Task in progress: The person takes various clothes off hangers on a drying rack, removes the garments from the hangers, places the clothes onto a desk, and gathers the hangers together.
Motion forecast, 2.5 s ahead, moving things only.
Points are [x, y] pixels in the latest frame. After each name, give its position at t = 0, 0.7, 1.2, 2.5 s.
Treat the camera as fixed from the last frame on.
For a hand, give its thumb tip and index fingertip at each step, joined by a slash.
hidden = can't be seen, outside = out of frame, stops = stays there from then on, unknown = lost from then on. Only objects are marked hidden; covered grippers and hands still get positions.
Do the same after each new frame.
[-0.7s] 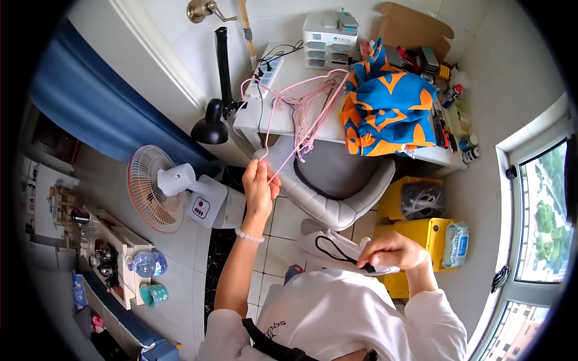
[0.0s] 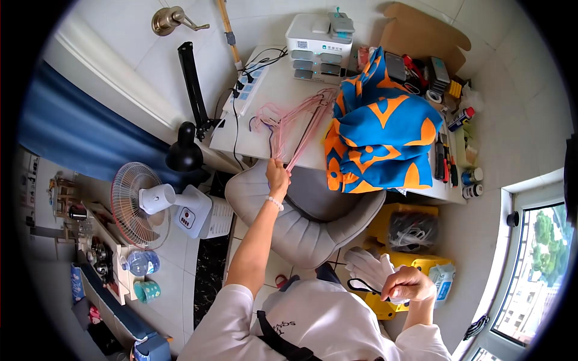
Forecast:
white garment with black trim: [370, 271] [378, 269] [499, 253] [468, 86]
left hand: [278, 158]/[283, 162] [284, 163]/[278, 164] [377, 280]/[390, 249] [265, 220]/[276, 217]
right hand: [394, 295]/[383, 298] [426, 297]/[415, 297] unknown

